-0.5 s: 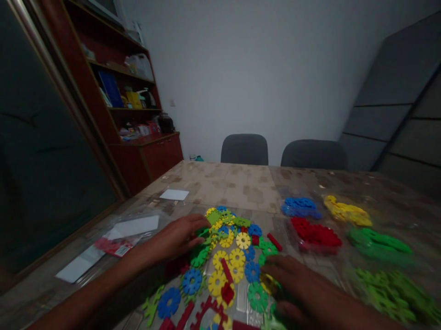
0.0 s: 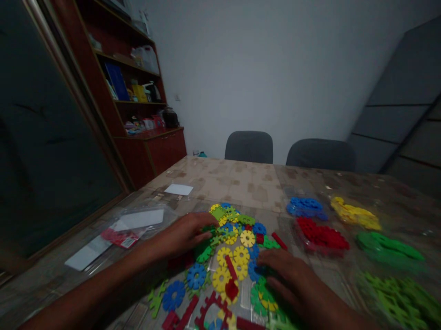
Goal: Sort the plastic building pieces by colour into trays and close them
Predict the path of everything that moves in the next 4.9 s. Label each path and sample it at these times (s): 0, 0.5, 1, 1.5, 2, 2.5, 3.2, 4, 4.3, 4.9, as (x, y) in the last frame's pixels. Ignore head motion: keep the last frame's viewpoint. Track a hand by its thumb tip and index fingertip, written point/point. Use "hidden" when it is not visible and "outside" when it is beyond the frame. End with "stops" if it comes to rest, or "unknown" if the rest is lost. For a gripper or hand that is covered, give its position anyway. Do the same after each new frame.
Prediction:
thin red stick piece: (231, 268) (231, 268) (237, 265) (235, 262) (254, 258) hidden hidden hidden hidden hidden
red toothed ring piece: (214, 313) (214, 313) (214, 313) (214, 313) (214, 313) (214, 313) (214, 313) (215, 323) (226, 313) (234, 318)
left hand: (209, 236)/(218, 231) (214, 255)/(227, 245) (208, 261)/(218, 250) (207, 265)/(216, 257) (209, 264)/(215, 258) (209, 262)/(218, 256) (210, 263)/(218, 257) (210, 266)/(216, 258) (211, 256)/(222, 256) (205, 258)/(217, 248)
right hand: (271, 285)/(256, 266) (266, 282)/(253, 272) (233, 306)/(229, 302) (240, 282)/(236, 285) (258, 260)/(253, 262) (318, 228)/(313, 230) (327, 226)/(317, 232) (234, 327)/(233, 319) (244, 302)/(242, 300) outside/(232, 300)

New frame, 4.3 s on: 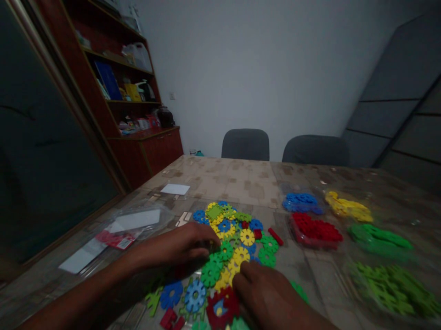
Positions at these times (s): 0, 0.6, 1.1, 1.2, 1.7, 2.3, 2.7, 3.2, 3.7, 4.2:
red toothed ring piece: (223, 308) (231, 312) (236, 276) (232, 289) (228, 288) (224, 297) (233, 273) (320, 211) (325, 212) (326, 204)
left hand: (208, 254)/(219, 253) (202, 255)/(213, 245) (205, 259)/(207, 257) stops
right hand: (242, 297)/(239, 295) outside/(230, 296) (241, 285)/(240, 289) (237, 303)/(236, 295) (247, 295)/(234, 290) (245, 298)/(233, 297) (250, 281)/(241, 285) (330, 217)/(327, 224) (337, 217)/(336, 226) (335, 207)/(325, 210)

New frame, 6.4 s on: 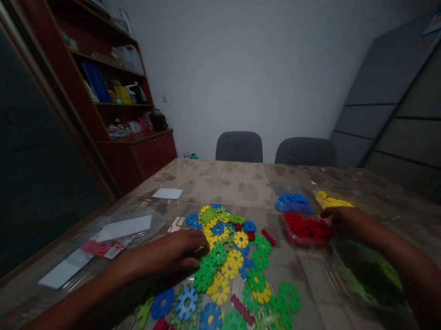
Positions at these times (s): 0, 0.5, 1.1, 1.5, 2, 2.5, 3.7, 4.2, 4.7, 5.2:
long red bar piece: (243, 310) (243, 310) (243, 310) hidden hidden hidden (312, 211) hidden hidden hidden
short red bar piece: (268, 237) (268, 237) (268, 237) (268, 237) (268, 237) hidden (312, 218) hidden hidden hidden
right hand: (333, 227)/(320, 222) (320, 229)/(312, 225) (299, 228)/(298, 233) outside/(240, 309) (245, 303)/(232, 297) (273, 245)/(265, 243) (323, 210)/(312, 207) (297, 221)/(286, 221) (270, 313)/(249, 282) (227, 281)/(215, 252)

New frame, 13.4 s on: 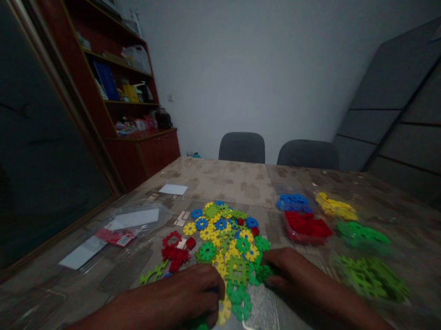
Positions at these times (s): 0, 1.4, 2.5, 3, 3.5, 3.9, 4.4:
stack of green gears: (264, 271) (283, 228) hidden hidden hidden hidden hidden
bunch of red building pieces: (176, 250) (176, 250) (176, 250) (179, 252) (192, 256) (209, 263) (207, 268)
left hand: outside/(212, 329) (218, 286)/(214, 296) (175, 237)/(182, 226) (170, 258)/(183, 251) (190, 255)/(194, 252) (209, 266)/(212, 260) (195, 235)/(200, 230)
right hand: (272, 285)/(269, 282) (288, 231)/(280, 225) (276, 258)/(268, 264) (253, 298)/(246, 291) (255, 295)/(246, 289) (253, 286)/(247, 289) (233, 291)/(224, 255)

